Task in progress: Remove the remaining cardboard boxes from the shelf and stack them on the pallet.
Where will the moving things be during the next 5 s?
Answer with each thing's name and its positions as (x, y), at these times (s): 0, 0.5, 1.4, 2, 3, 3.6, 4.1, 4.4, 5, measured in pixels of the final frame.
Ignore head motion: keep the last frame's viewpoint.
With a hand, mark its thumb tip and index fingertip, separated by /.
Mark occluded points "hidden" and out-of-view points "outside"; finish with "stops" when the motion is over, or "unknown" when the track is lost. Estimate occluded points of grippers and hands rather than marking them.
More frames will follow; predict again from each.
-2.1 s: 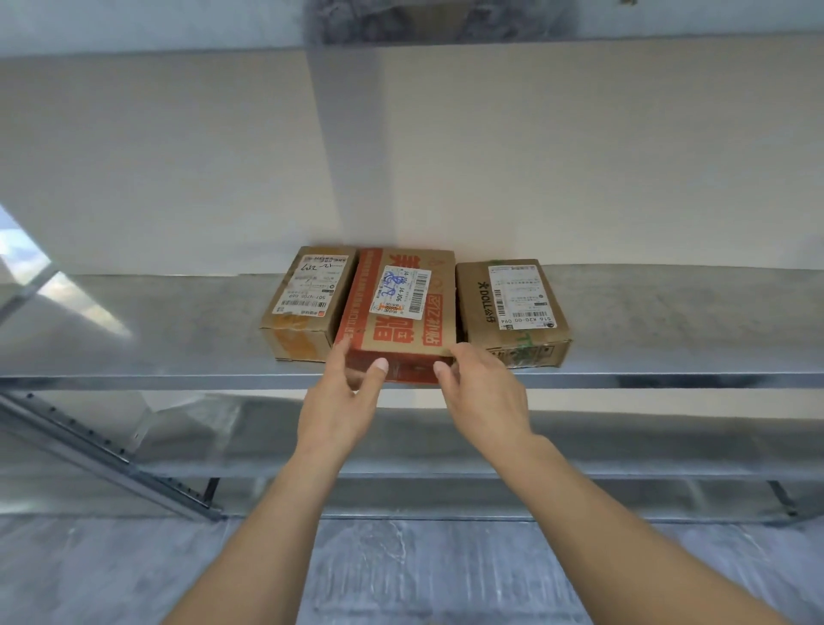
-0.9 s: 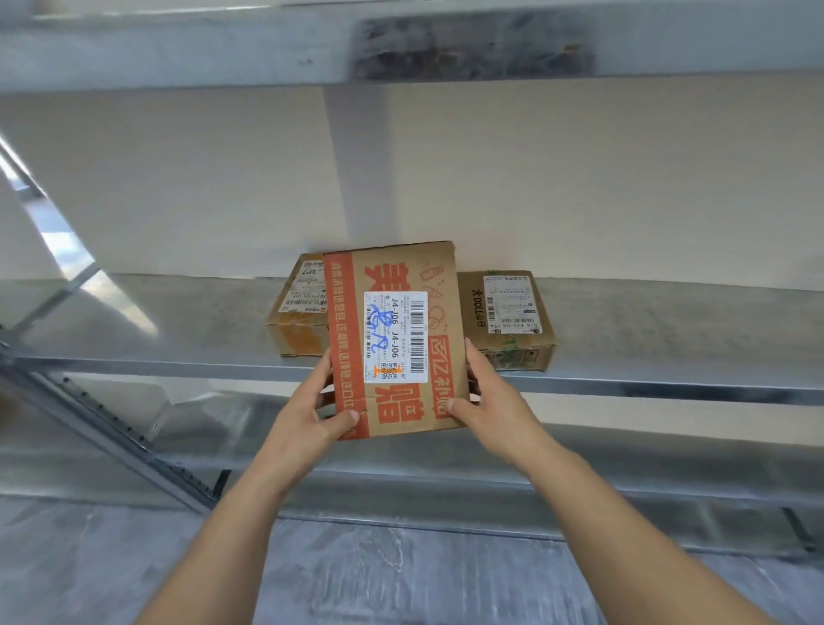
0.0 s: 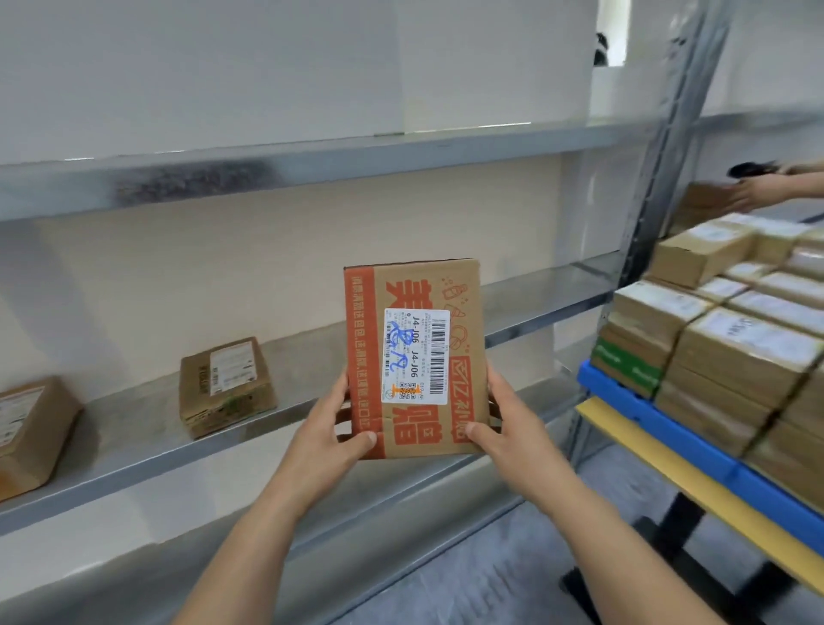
cardboard box with red print: (416, 360) (626, 340) outside (800, 280) stops
left hand: (377, 429)/(361, 353) (575, 396)/(578, 332) (758, 258)/(764, 242) (749, 252)/(756, 249) (722, 300)/(714, 290) (539, 427)/(521, 407) (317, 408)/(301, 368) (208, 404)/(195, 378) (90, 470)/(53, 443)
right hand: (462, 421)/(466, 347) (685, 418)/(725, 357) outside outside (750, 318)/(755, 317) (567, 417)/(578, 394) (357, 411)/(363, 375) (262, 406)/(265, 371) (153, 459)/(157, 419)

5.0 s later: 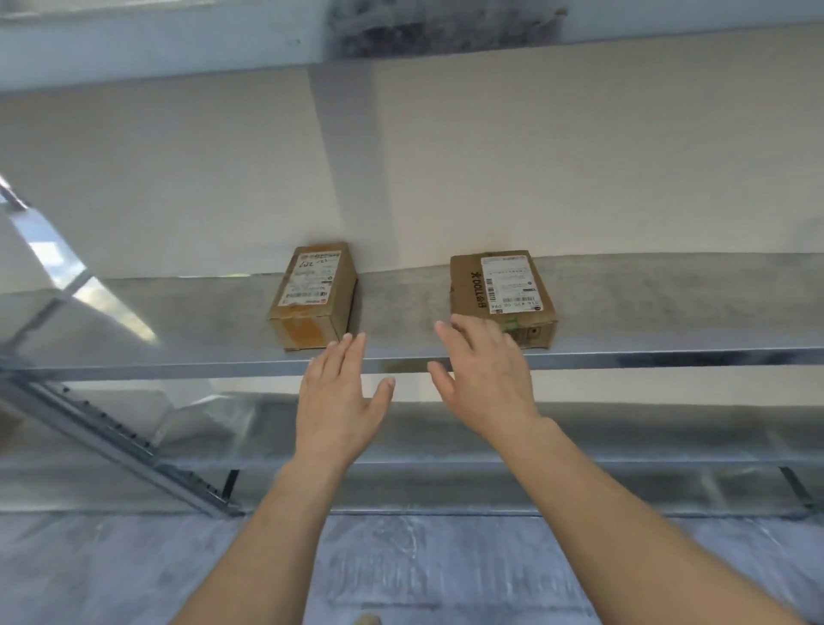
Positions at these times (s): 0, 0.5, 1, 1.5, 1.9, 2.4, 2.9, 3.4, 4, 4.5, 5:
narrow cardboard box with orange tape: (313, 295) (313, 295) (321, 305) (323, 315) (328, 310) (337, 311) (420, 330) (706, 383) outside hidden hidden
left hand: (392, 371)/(359, 328) (286, 306)/(265, 277) (280, 307)/(288, 301) (273, 307)/(246, 307) (278, 309)/(251, 290) (288, 343)/(275, 290) (356, 359)/(348, 287) (607, 406)/(600, 301) outside outside unknown
right hand: (439, 376)/(449, 335) (324, 317)/(345, 291) (317, 317)/(340, 300) (350, 291)/(384, 265) (351, 296)/(373, 289) (355, 339)/(380, 294) (434, 380)/(489, 333) (753, 482)/outside outside unknown

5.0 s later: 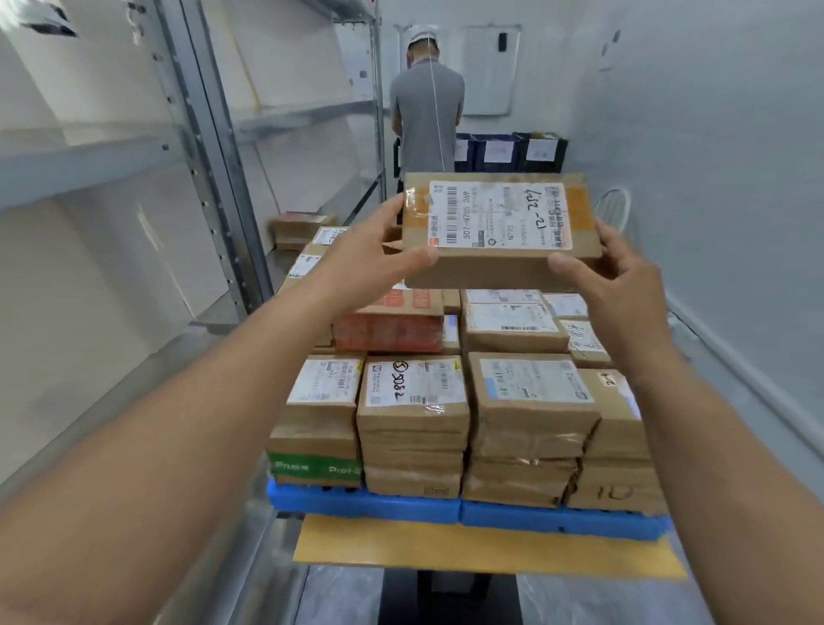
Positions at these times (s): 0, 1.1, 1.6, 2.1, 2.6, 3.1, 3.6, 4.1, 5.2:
narrow cardboard box with orange tape: (500, 229) (501, 264) (504, 261) (504, 271) stops
left hand: (437, 247)/(422, 184) (467, 263)/(457, 260) (467, 253)/(463, 237) (441, 303)/(431, 263) (333, 470)/(300, 417) outside unknown
right hand: (551, 255)/(572, 213) (538, 266)/(545, 255) (546, 258)/(562, 237) (473, 308)/(476, 286) (371, 468)/(374, 429) outside unknown

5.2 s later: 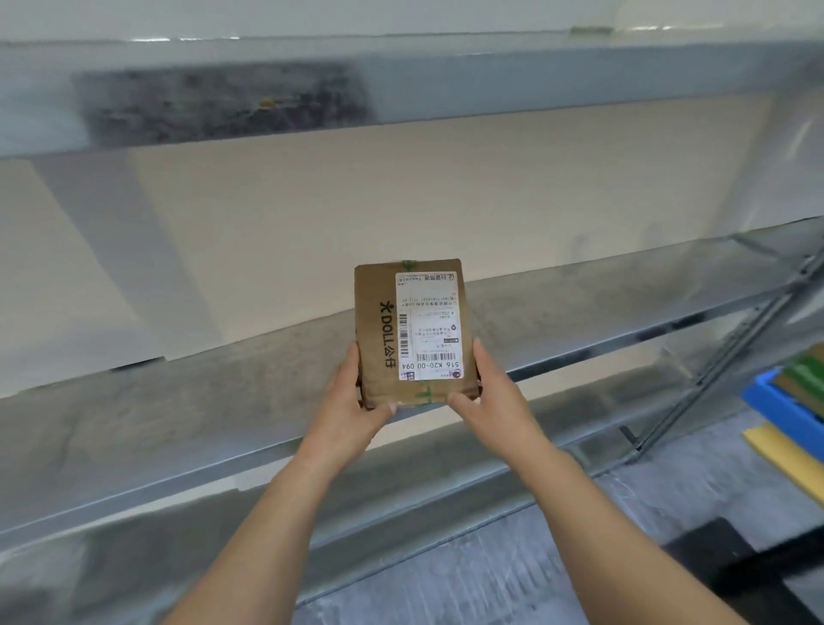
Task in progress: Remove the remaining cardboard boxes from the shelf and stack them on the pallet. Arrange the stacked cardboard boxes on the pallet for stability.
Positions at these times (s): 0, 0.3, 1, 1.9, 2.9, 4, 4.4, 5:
DOLL cardboard box with green tape: (416, 332) (497, 324) outside outside outside outside outside outside
left hand: (394, 405)/(388, 341) (494, 411)/(484, 329) outside outside outside outside outside outside
right hand: (446, 391)/(458, 340) (541, 410)/(569, 344) outside outside unknown

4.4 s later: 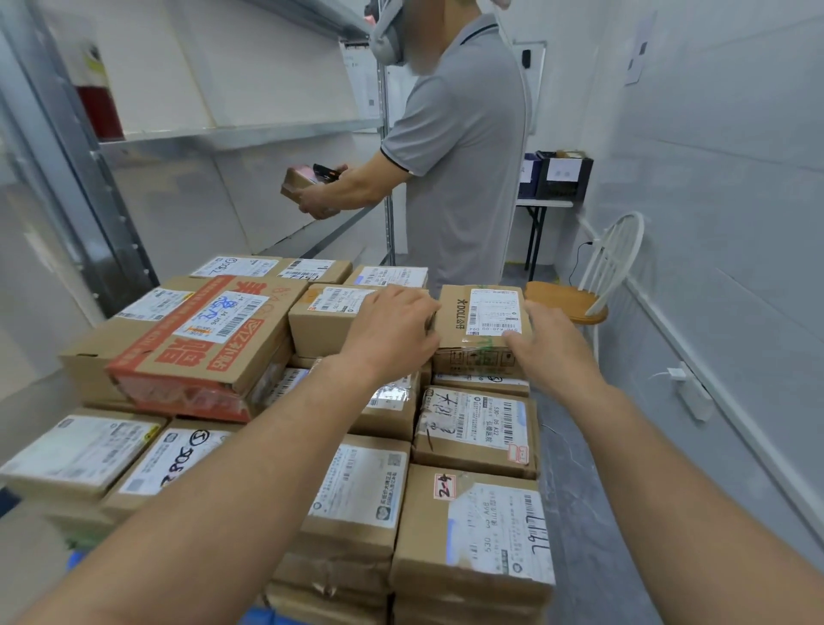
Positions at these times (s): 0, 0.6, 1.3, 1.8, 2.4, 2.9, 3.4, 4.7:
left hand: (440, 322)/(441, 305) (372, 402)/(375, 354) (327, 532)/(348, 480) (352, 548)/(352, 493) (444, 585)/(434, 529) (487, 512)/(477, 453) (509, 510)/(480, 442) (494, 484)/(467, 432)
right hand: (506, 328)/(512, 310) (400, 392)/(411, 346) (487, 526)/(523, 479) (501, 538)/(519, 501) (546, 567)/(520, 561) (574, 544)/(563, 508) (527, 576)/(519, 520) (541, 505)/(537, 515)

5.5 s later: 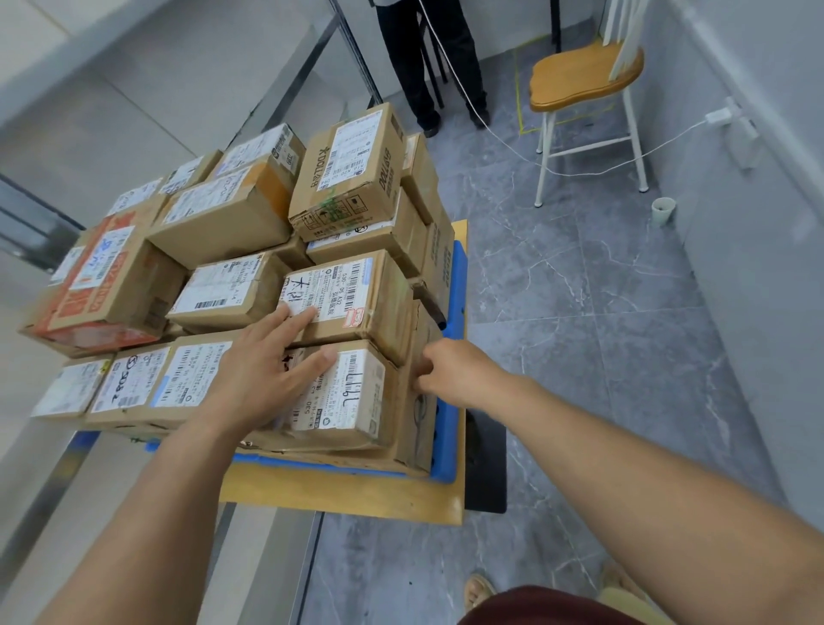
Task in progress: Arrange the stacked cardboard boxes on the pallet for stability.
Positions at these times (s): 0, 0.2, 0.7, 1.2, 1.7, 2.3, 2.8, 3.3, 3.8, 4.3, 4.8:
flat cardboard box with black marker scribbles: (409, 412) (409, 412) (409, 412) (409, 412) (409, 412) (410, 396) (417, 395) (416, 387) (415, 383) (417, 378) (438, 332)
left hand: (342, 347)/(314, 303) (332, 354)/(316, 305) (370, 390)/(331, 311) (372, 395)/(331, 316) (339, 460)/(334, 473) (412, 455)/(398, 469) (314, 462)/(321, 468) (407, 449)/(356, 447) (392, 434)/(349, 435) (390, 432)/(339, 452) (442, 339)/(429, 346)
right hand: (423, 379)/(434, 384) (420, 381)/(427, 385) (418, 269)/(398, 241) (407, 281)/(392, 265) (420, 293)/(399, 279) (423, 300)/(399, 285) (416, 272)/(416, 276) (427, 292)/(409, 289) (416, 292)/(403, 286) (424, 288)/(402, 282) (452, 230)/(457, 237)

